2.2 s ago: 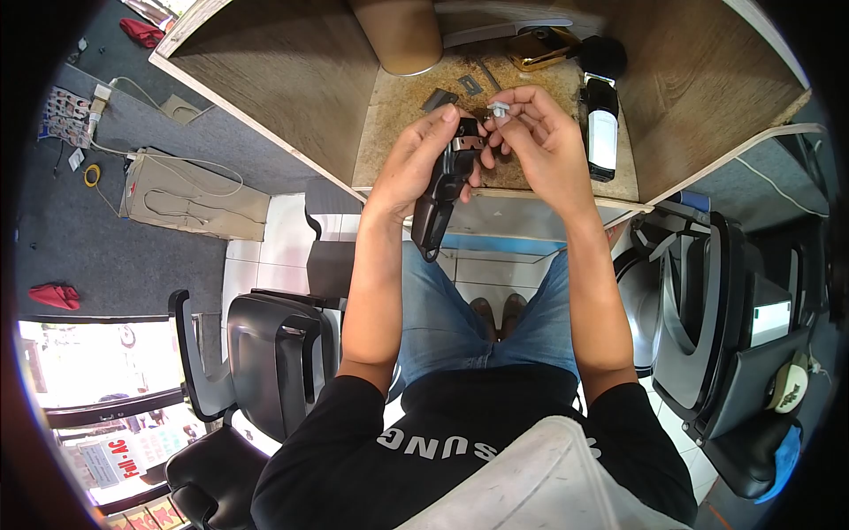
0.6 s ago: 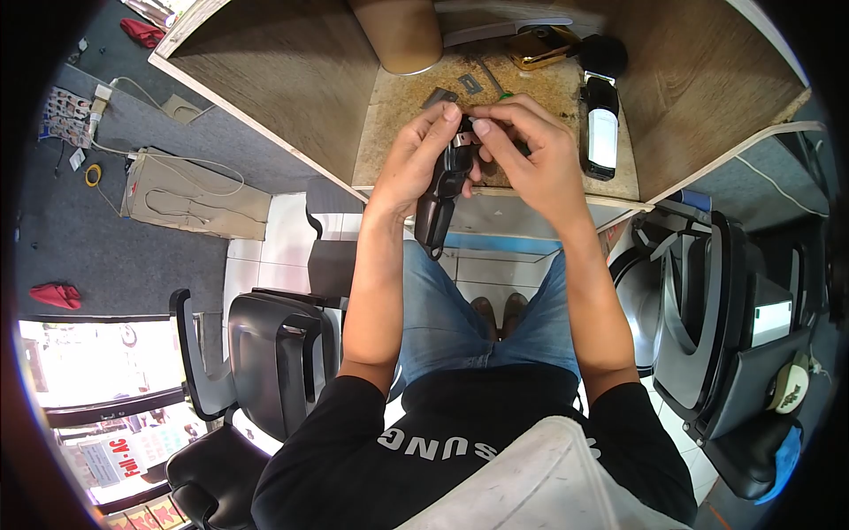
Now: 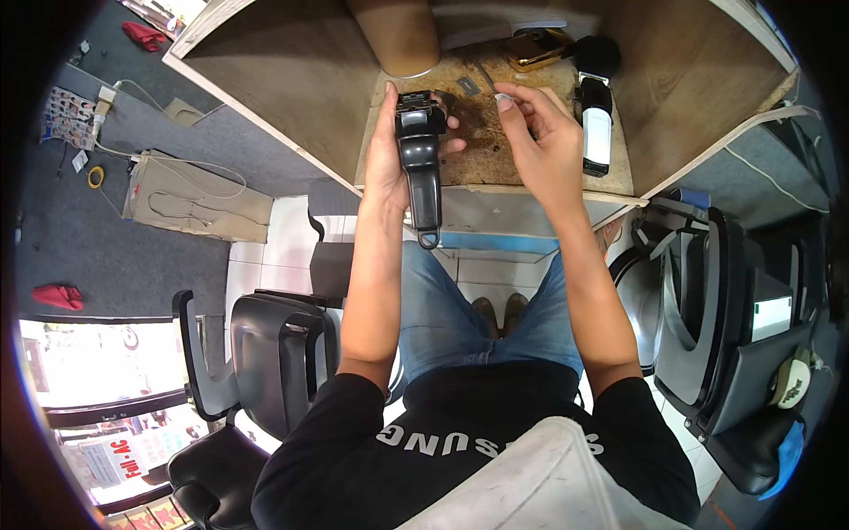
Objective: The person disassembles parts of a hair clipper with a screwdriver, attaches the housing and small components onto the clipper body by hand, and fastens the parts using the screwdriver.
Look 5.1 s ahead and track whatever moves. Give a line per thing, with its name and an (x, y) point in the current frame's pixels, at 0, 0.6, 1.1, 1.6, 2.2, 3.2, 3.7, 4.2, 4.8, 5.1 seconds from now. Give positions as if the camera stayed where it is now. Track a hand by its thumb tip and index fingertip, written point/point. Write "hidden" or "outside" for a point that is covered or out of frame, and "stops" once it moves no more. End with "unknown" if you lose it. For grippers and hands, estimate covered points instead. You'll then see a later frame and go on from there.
black hair clipper body: (421, 164) (418, 170) (415, 182) (416, 183) (418, 184) (424, 186) stops
small white plastic clipper part: (501, 97) (492, 134) stops
green-handled screwdriver: (494, 86) (496, 101) (534, 150) (539, 170) (542, 175) (546, 170) (547, 166) stops
left hand: (384, 85)/(438, 97) (426, 100)/(442, 113) (430, 114)/(454, 121) (438, 115)/(458, 118) (442, 122)/(460, 120) (456, 130)/(464, 130) (455, 126)/(463, 125) (454, 125)/(462, 125) stops
right hand: (498, 108)/(495, 93) (515, 127)/(529, 119) (566, 165)/(565, 153) (564, 183)/(563, 167) (566, 186)/(563, 176) (567, 187)/(588, 171) (565, 185)/(582, 169) (563, 181)/(582, 169) (565, 178)/(582, 159) (563, 174)/(580, 158)

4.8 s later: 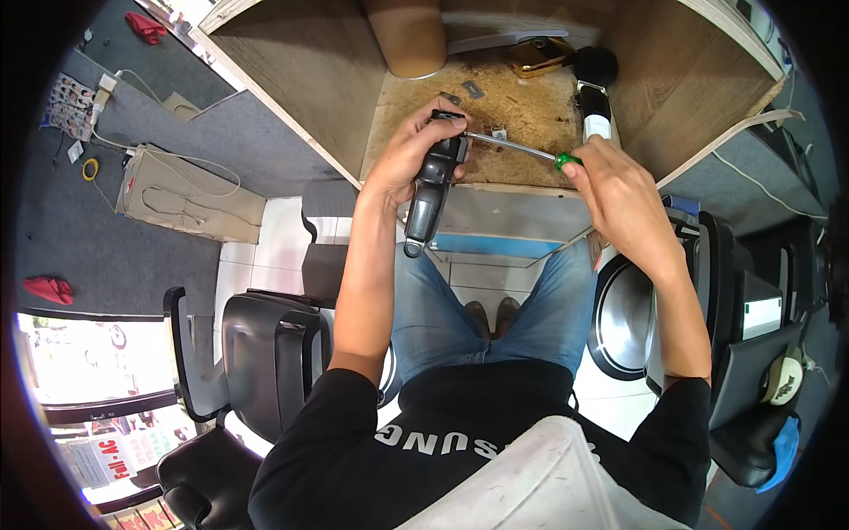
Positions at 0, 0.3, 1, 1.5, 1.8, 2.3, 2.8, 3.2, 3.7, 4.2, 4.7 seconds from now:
green-handled screwdriver: (553, 159) (553, 159) (554, 153) (555, 153) (552, 153) (553, 146) (555, 150) (551, 151) (554, 146) (551, 141) (551, 136)
right hand: (567, 178)/(583, 160) (565, 174)/(582, 159) (566, 171)/(582, 144) (567, 167)/(583, 148) (563, 166)/(580, 143) (565, 162)/(580, 141) (561, 163)/(579, 144) (559, 163)/(578, 143) (558, 159)/(577, 140) (558, 156)/(570, 140) (551, 142)/(564, 125)

